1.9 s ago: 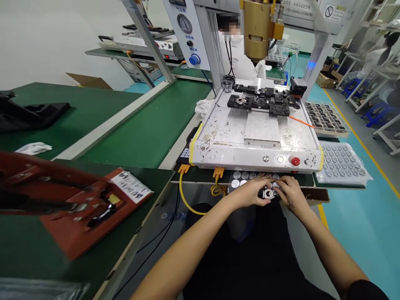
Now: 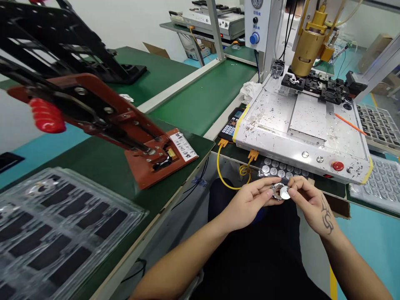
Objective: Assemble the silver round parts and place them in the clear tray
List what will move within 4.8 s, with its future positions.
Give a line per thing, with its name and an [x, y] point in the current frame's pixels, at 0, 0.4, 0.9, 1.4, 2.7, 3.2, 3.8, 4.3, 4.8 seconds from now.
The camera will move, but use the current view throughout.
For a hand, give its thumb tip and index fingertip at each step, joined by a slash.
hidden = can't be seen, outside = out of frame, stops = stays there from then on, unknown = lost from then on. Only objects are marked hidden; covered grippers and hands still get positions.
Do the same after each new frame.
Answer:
silver round case: [277, 191] [277, 193] [278, 194] [276, 190] [251, 191] [217, 177] [179, 156] [156, 144] [140, 162]
silver round case: hidden hidden hidden hidden hidden hidden [138, 165] [140, 161] outside
small silver disc: [285, 193] [279, 194] [279, 195] [277, 190] [254, 189] [229, 170] [194, 152] [169, 142] [155, 158]
red-handled press lever: [47, 116] [47, 116] [47, 116] [47, 116] [47, 116] [33, 122] outside stops
left hand: [277, 191]/[283, 179] [277, 193]/[283, 181] [278, 195]/[284, 183] [274, 197]/[280, 179] [256, 191]/[256, 189] [102, 119]/[84, 148] [18, 113]/[52, 128] [157, 164]/[155, 161] outside
right hand: [289, 189]/[291, 197] [284, 190]/[286, 197] [284, 191]/[287, 199] [280, 191]/[282, 189] [258, 199]/[252, 179] [234, 181]/[224, 163] [191, 158]/[187, 148] [173, 154]/[173, 147] [160, 164]/[154, 157]

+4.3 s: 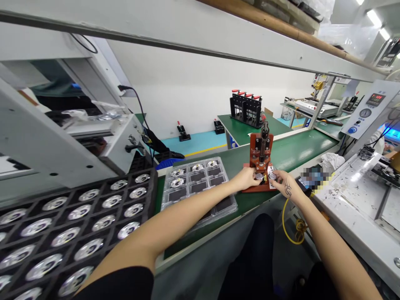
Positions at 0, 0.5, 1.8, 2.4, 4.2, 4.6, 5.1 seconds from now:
silver round case: [271, 172] [259, 177] hidden [259, 183] stops
silver round case: [259, 177] [219, 172] [250, 194] [197, 243] outside outside outside
small silver disc: [271, 172] [259, 178] hidden hidden hidden hidden hidden
left hand: [260, 182]/[260, 180] [222, 179]/[222, 172] [252, 204]/[256, 187] [201, 245]/[202, 240] outside [17, 284]/[8, 284] [185, 178]/[180, 175]
right hand: [269, 180]/[270, 175] [260, 182]/[259, 176] [275, 177]/[269, 173] [251, 243]/[250, 232] unknown

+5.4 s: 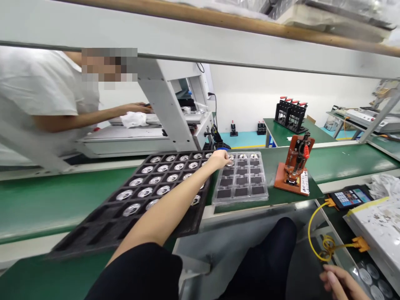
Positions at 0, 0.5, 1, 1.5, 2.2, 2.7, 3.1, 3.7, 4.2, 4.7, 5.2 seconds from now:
silver round case: [229, 160] [360, 224] outside outside outside outside outside outside outside hidden hidden
left hand: [235, 160]/[231, 160] [351, 213]/[360, 223] outside outside outside outside outside outside outside outside outside

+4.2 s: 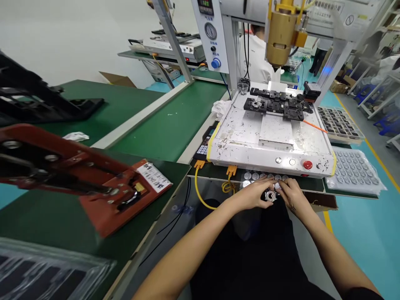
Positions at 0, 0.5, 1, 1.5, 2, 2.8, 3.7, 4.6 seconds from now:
silver round case: [270, 196] [270, 194] [268, 192] [253, 198] [251, 202] [250, 205] [250, 201] [239, 204]
small silver disc: [277, 187] [284, 196] [283, 191] [270, 196] [265, 202] [250, 206] [250, 201] [238, 204]
left hand: [271, 205]/[274, 195] [271, 203]/[274, 193] [272, 201]/[271, 186] [251, 198]/[255, 186] [247, 204]/[253, 189] [248, 206]/[254, 190] [249, 209]/[253, 191] [238, 209]/[240, 205]
right hand: [279, 190]/[275, 183] [286, 200]/[282, 200] [283, 189]/[282, 184] [272, 193]/[275, 195] [267, 197]/[271, 203] [254, 201]/[259, 207] [254, 201]/[260, 202] [238, 205]/[242, 203]

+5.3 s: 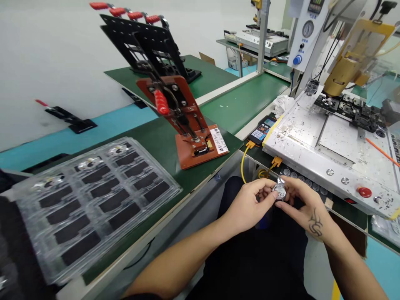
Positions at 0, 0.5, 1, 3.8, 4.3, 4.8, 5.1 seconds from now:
silver round case: [279, 192] [253, 169] [222, 143] [195, 152] [195, 152] [195, 152] hidden
silver round case: [119, 149] [119, 149] [119, 149] [119, 149] [112, 147] [129, 138] [239, 163]
small silver disc: [279, 192] [257, 166] [228, 143] hidden hidden hidden hidden
red-handled press lever: [161, 103] [171, 106] [163, 102] stops
left hand: [279, 192]/[281, 193] [194, 109]/[189, 127] outside outside [105, 145]/[98, 141] [125, 138]/[121, 142] [224, 168]/[232, 169]
right hand: [278, 202]/[277, 181] [259, 177]/[254, 160] [227, 150]/[226, 139] unknown

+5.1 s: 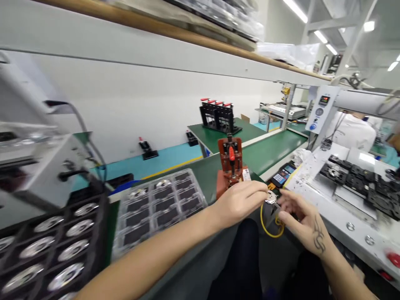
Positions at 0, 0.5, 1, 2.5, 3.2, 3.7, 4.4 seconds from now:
silver round case: [334, 171] [334, 171] [330, 167] [302, 202] [322, 256] [324, 251] [317, 240]
silver round case: [271, 197] [328, 202] outside [350, 164] [350, 164] [350, 164] hidden
small silver disc: hidden hidden hidden hidden [332, 249] [356, 271] [340, 255]
left hand: [262, 199]/[267, 201] [318, 203]/[329, 201] [332, 175]/[333, 169] [306, 211]/[306, 195] [320, 267]/[328, 257] [323, 263]/[328, 252] [325, 253]/[317, 234]
right hand: [280, 214]/[278, 197] [318, 208]/[321, 197] [386, 217]/[393, 208] outside [332, 251]/[328, 244] [361, 274]/[356, 273] [344, 251]/[345, 259]

